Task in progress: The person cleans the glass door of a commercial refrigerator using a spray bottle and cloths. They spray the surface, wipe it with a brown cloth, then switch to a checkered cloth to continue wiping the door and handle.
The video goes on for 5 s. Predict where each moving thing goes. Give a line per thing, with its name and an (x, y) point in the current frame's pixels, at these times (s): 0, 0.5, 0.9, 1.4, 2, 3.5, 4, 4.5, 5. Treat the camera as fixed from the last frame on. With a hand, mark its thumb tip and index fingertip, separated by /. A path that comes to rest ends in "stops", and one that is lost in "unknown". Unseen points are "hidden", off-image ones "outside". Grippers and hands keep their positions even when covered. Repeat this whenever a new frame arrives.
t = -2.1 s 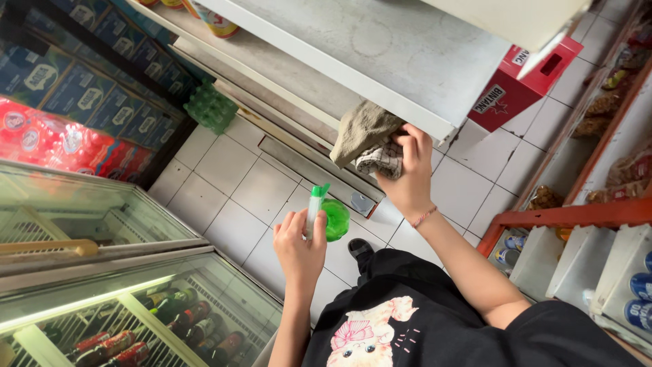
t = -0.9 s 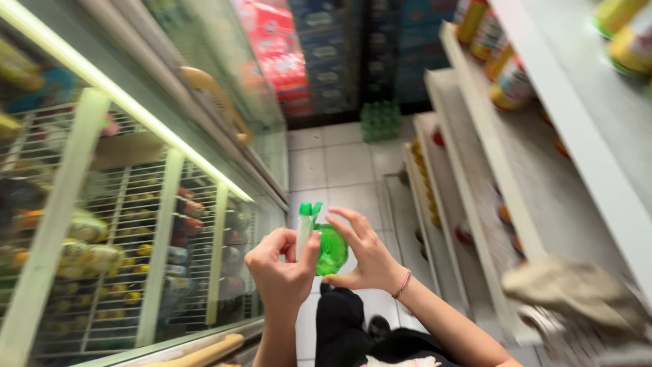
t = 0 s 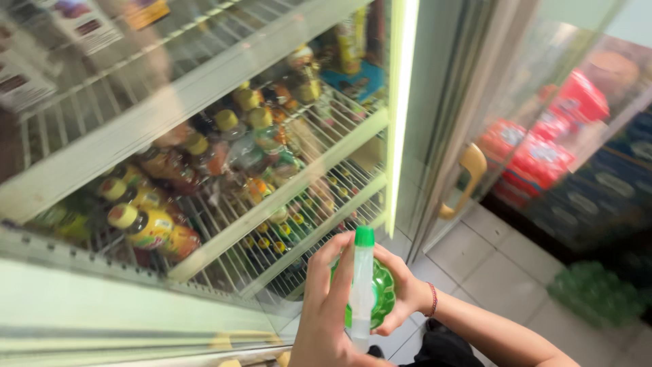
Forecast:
green spray bottle: (368, 291) (486, 189) outside (402, 353) (450, 311) outside outside outside hidden
left hand: (399, 363)/(352, 245) (545, 105)/(444, 80) outside (328, 314)/(284, 281) (445, 263)/(402, 256) outside outside outside unknown
right hand: (375, 330)/(366, 251) (462, 247)/(428, 135) (477, 225)/(470, 77) outside/(323, 279) (454, 337)/(386, 270) outside outside outside outside

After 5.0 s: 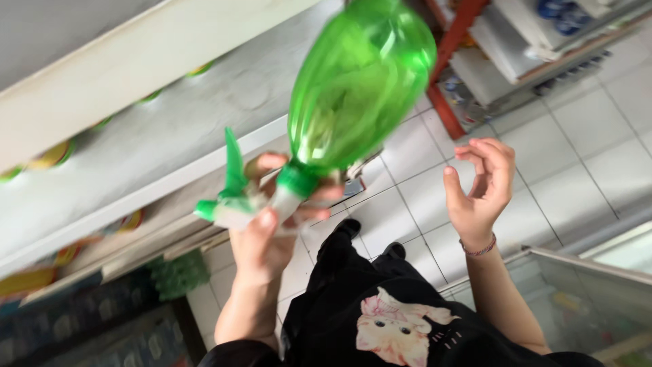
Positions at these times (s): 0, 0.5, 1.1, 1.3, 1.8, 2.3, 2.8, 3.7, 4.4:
green spray bottle: (346, 102) (258, 87) (258, 87) (258, 87) (258, 87) (258, 87) hidden hidden hidden
brown cloth: (323, 145) (323, 145) (318, 148) (317, 219) (439, 241) (435, 332) outside outside outside
checkered cloth: (360, 142) (360, 142) (355, 141) (333, 140) (348, 141) (348, 141) (348, 141) hidden hidden
left hand: (275, 210)/(284, 159) (247, 172)/(244, 140) (312, 191)/(302, 189) (303, 223)/(291, 219) (435, 229)/(451, 222) (452, 341)/(473, 361) outside outside unknown
right hand: (448, 165)/(474, 141) (373, 174)/(378, 155) (353, 176)/(345, 157) (346, 177)/(341, 158) (459, 214)/(435, 195) (469, 308)/(468, 300) outside outside outside

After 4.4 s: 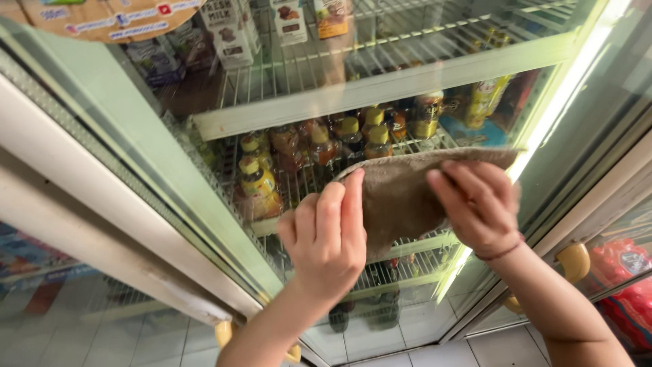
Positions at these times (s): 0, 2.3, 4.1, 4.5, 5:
brown cloth: (405, 196) outside outside (186, 165) (287, 289)
left hand: (349, 190)/(350, 173) outside outside (190, 206)/(165, 152) (285, 300)/(274, 275)
right hand: (443, 186)/(436, 176) outside outside (195, 223)/(194, 160) (299, 301)/(301, 278)

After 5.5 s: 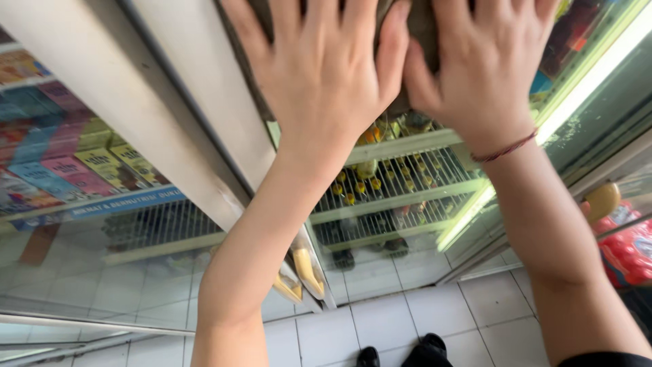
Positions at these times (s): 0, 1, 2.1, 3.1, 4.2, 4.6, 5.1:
brown cloth: (392, 41) (536, 27) (597, 89) (648, 105) (549, 149) (439, 252) (427, 185)
left hand: (391, 16)/outside (533, 44)/outside (591, 110)/(586, 72) outside (516, 164)/(541, 142) (439, 272)/(430, 250) (428, 199)/(415, 178)
right hand: (407, 43)/outside (557, 69)/(569, 4) (602, 120)/(626, 74) outside (541, 173)/(563, 140) (468, 270)/(450, 249) (427, 209)/(437, 174)

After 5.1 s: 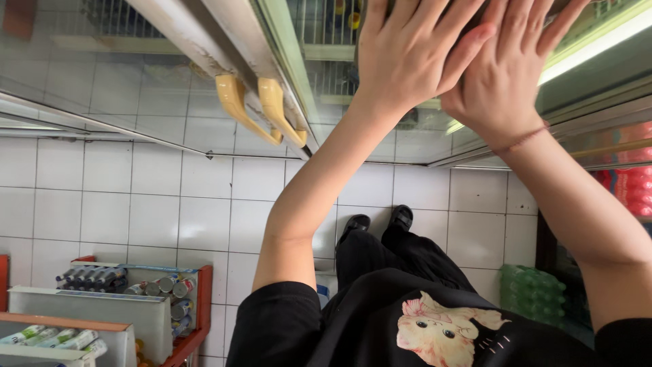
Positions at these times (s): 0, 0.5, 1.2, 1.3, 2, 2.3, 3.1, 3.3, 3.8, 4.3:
brown cloth: (474, 20) (360, 127) (351, 10) (351, 32) (346, 119) (348, 132) (359, 137) (386, 115) (387, 141) (491, 120)
left hand: (464, 42)/(460, 3) (363, 148)/(355, 120) (351, 48)/outside (346, 61)/(330, 13) (351, 126)/(335, 115) (353, 137)/(340, 129) (372, 137)/(347, 128) (415, 126)/(403, 109) (397, 141)/(402, 140) (509, 142)/(530, 132)
right hand: (456, 61)/(498, 3) (368, 152)/(364, 122) (362, 52)/(357, 10) (363, 68)/(358, 32) (357, 128)/(352, 114) (357, 139)/(354, 128) (397, 161)/(396, 155) (423, 159)/(426, 154) (455, 167)/(458, 163) (471, 169)/(476, 166)

